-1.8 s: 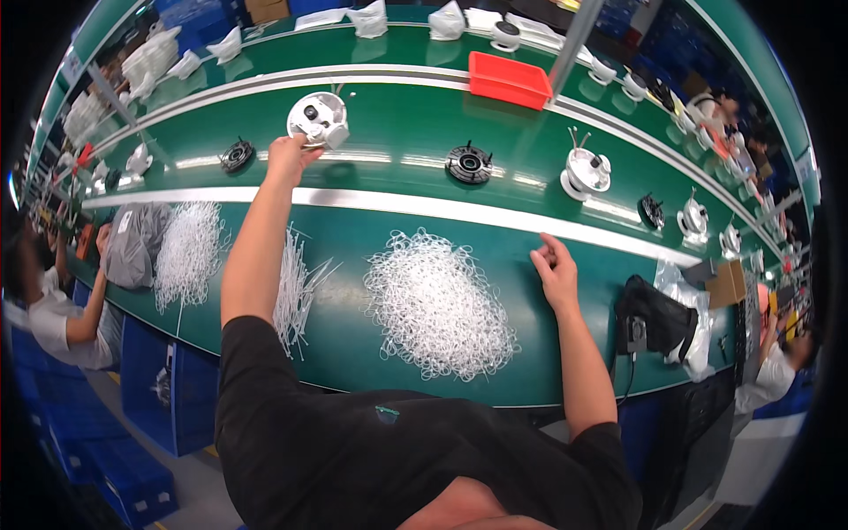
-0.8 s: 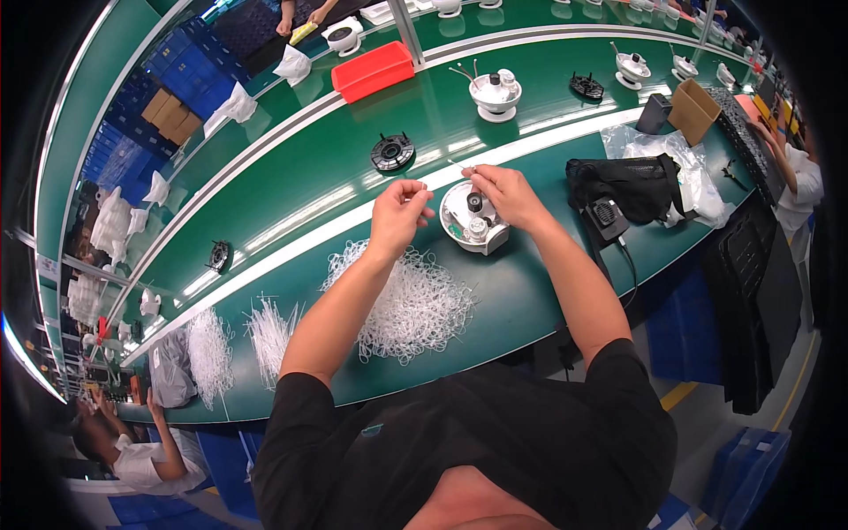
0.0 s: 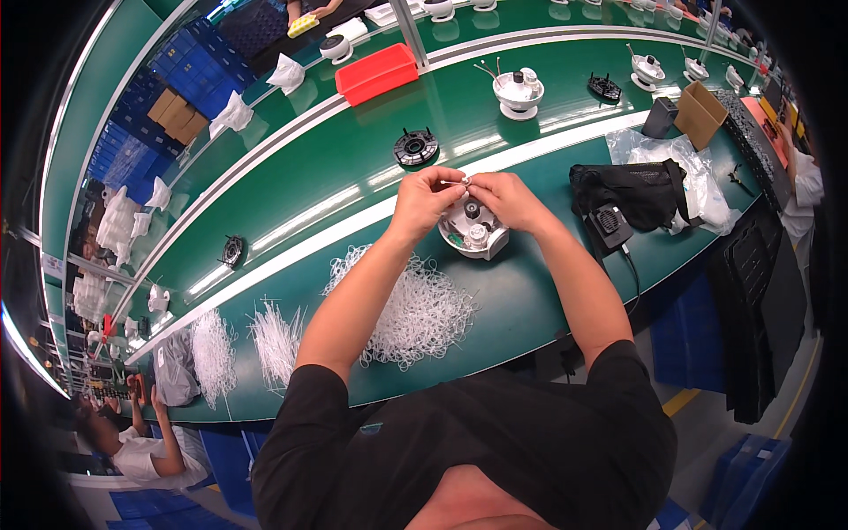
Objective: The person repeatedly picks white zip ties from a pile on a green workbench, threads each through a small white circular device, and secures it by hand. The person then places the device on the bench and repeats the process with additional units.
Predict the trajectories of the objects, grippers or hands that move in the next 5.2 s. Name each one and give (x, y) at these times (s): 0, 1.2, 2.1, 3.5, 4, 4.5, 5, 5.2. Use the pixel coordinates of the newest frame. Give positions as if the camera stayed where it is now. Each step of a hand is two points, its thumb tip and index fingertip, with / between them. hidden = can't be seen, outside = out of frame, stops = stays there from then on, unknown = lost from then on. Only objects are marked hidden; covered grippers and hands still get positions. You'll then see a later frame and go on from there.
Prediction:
white round device with wires: (473, 224) (473, 225) (435, 171) (301, 208) stops
white zip tie: hidden hidden hidden hidden hidden (259, 283) (299, 292) (326, 311)
left hand: (463, 188)/(462, 181) (459, 200)/(456, 198) (412, 170)/(418, 177) (325, 280)/(317, 274) (269, 295)/(268, 292) (251, 288)/(250, 287) (283, 301)/(280, 297) (319, 316)/(315, 312)
right hand: (472, 189)/(469, 189) (476, 201)/(475, 194) (498, 187)/(500, 183) (452, 287)/(448, 245) (478, 254)/(475, 229) (473, 248)/(468, 224) (333, 291)/(320, 274) (337, 312)/(331, 302)

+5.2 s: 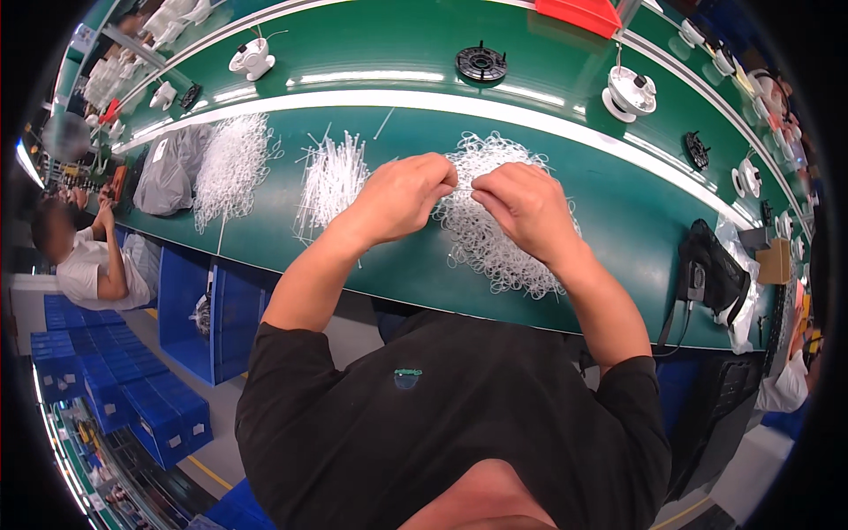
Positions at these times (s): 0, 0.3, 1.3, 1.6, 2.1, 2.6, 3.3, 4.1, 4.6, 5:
white zip tie: (383, 125) (383, 125) (383, 125) (383, 125) (383, 125) (395, 124) (496, 165) (489, 165) (495, 169) hidden
left hand: (446, 185)/(446, 178) (463, 166)/(460, 158) (466, 167)/(464, 160) (467, 172)/(466, 166) (424, 148)/(416, 142) (379, 133)/(373, 133) (483, 163)/(480, 153) (476, 158)/(473, 154) (484, 175)/(486, 169) (385, 134)/(375, 134)
right hand: (481, 195)/(483, 181) (487, 177)/(485, 182) (486, 177)/(485, 172) (486, 176)/(485, 171) (504, 182)/(511, 178) (514, 180)/(519, 169) (495, 171)/(492, 169) (495, 174)/(497, 167) (499, 173)/(501, 168) (523, 170)/(528, 166)

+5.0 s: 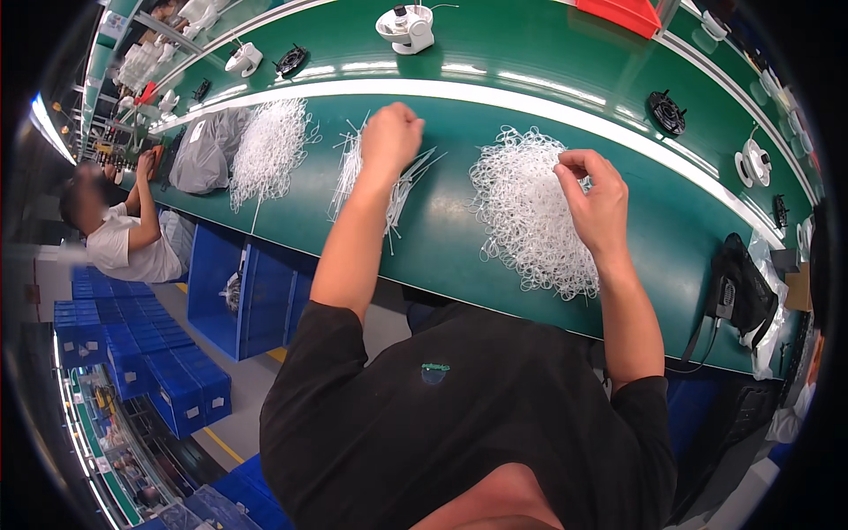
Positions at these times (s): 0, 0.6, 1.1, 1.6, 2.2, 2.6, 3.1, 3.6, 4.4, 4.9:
white zip tie: hidden (409, 131) (503, 160) (523, 161) (518, 159) (530, 166) hidden hidden hidden hidden
white zip tie: hidden hidden hidden hidden hidden hidden hidden (406, 135) (521, 161) (518, 164)
left hand: (423, 124)/(413, 123) (413, 107)/(408, 110) (494, 142)/(495, 134) (515, 161)/(514, 153) (509, 156)/(510, 148) (502, 154)/(499, 147) (399, 129)/(390, 129) (406, 128)/(399, 129) (509, 159)/(511, 153) (507, 153)/(506, 149)
right hand: (559, 167)/(565, 164) (541, 172)/(549, 163) (507, 178)/(514, 172) (536, 157)/(540, 151) (528, 166)/(531, 159) (540, 169)/(546, 165) (561, 173)/(566, 168) (556, 176)/(561, 171) (534, 164)/(541, 156) (527, 173)/(530, 165)

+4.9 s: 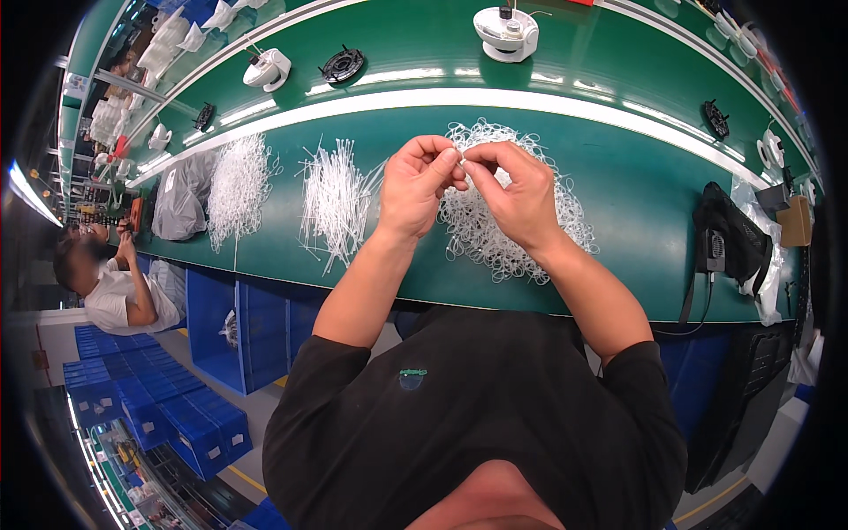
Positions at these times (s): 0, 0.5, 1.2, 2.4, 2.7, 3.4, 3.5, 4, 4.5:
white zip tie: hidden hidden hidden (468, 149) (501, 151) (510, 150) (512, 153) (514, 162) (534, 153)
left hand: (450, 151)/(450, 146) (452, 154)/(452, 148) (360, 134)/(352, 135) (449, 124)/(451, 124) (484, 138)/(485, 132) (501, 149)/(503, 143) (504, 154)/(505, 148) (507, 160)/(510, 156) (521, 166)/(524, 159)
right hand: (472, 166)/(473, 158) (474, 166)/(475, 158) (513, 156)/(516, 148) (479, 168)/(485, 150) (509, 164)/(514, 149) (523, 161)/(524, 151) (522, 160)/(523, 152) (522, 162)/(535, 156) (540, 160)/(553, 145)

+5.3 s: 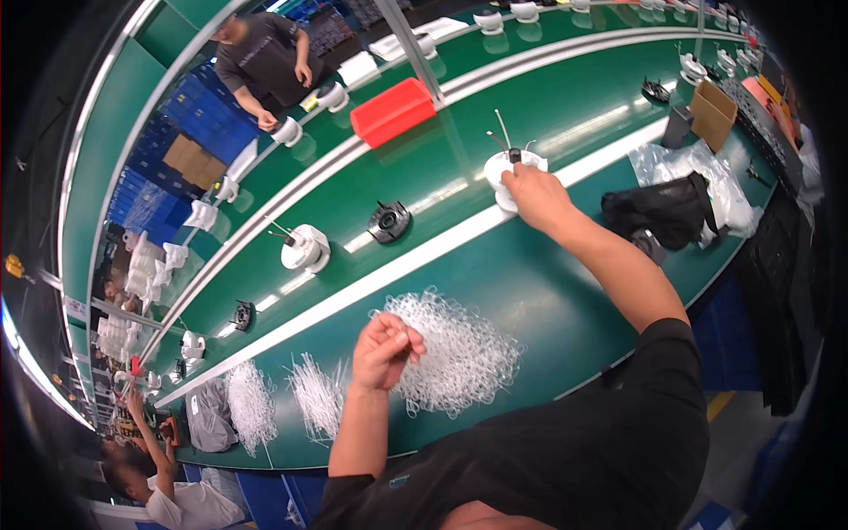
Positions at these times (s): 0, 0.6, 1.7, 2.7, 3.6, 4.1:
white round device with wires: (514, 176) (530, 247) (528, 253) (526, 249) (515, 253) (560, 129)
white round device with wires: (305, 248) (305, 248) (305, 248) (305, 248) (305, 248) (395, 189)
white zip tie: (408, 337) (475, 244) (481, 208) (507, 228) hidden hidden
left hand: (403, 334)/(402, 327) (477, 250)/(473, 248) (479, 212)/(474, 205) (504, 240)/(501, 238) (452, 217)/(445, 218) (381, 200)/(389, 205)
right hand: (520, 189)/(515, 182) (559, 218)/(562, 213) (498, 217)/(497, 219) (512, 197)/(512, 206) (526, 221)/(525, 217) (577, 125)/(583, 131)

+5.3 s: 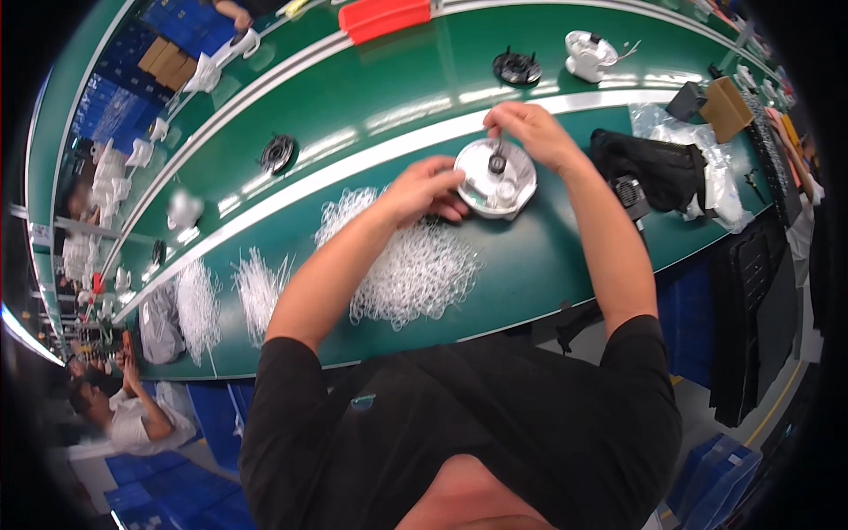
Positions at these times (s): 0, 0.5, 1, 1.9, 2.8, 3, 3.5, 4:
white round device with wires: (494, 178) (474, 167) (474, 165) (508, 155) (509, 151) (514, 154) (515, 146) (483, 64)
white zip tie: hidden hidden (450, 211) (459, 127) (475, 151) (472, 154) hidden hidden
left hand: (458, 173)/(461, 169) (435, 217)/(428, 211) (431, 218)/(435, 214) (454, 132)/(456, 123) (469, 157)/(465, 154) (473, 156)/(464, 155) (453, 150)/(446, 145) (438, 85)/(442, 92)
right hand: (494, 113)/(489, 127) (495, 122)/(479, 120) (491, 131)/(480, 129) (473, 137)/(467, 141) (493, 127)/(487, 133) (487, 157)/(485, 151) (495, 141)/(494, 133) (521, 123)/(525, 120)

